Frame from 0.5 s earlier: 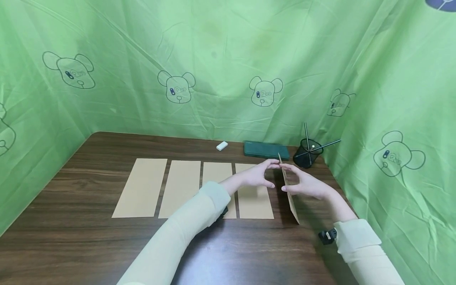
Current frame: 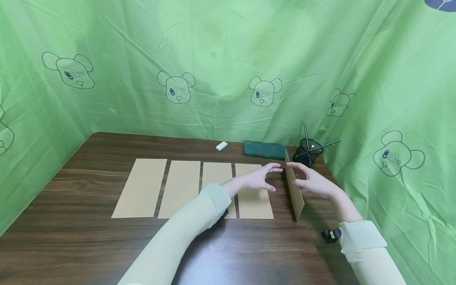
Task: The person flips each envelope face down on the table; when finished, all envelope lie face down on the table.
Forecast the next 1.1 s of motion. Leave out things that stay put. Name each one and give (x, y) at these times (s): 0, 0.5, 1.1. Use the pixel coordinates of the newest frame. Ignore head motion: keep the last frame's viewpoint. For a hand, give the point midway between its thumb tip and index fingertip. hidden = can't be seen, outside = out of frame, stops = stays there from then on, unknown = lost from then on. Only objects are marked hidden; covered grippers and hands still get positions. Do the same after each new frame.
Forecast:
left hand: (278, 178) (274, 188) (270, 192)
right hand: (291, 173) (300, 178) (297, 186)

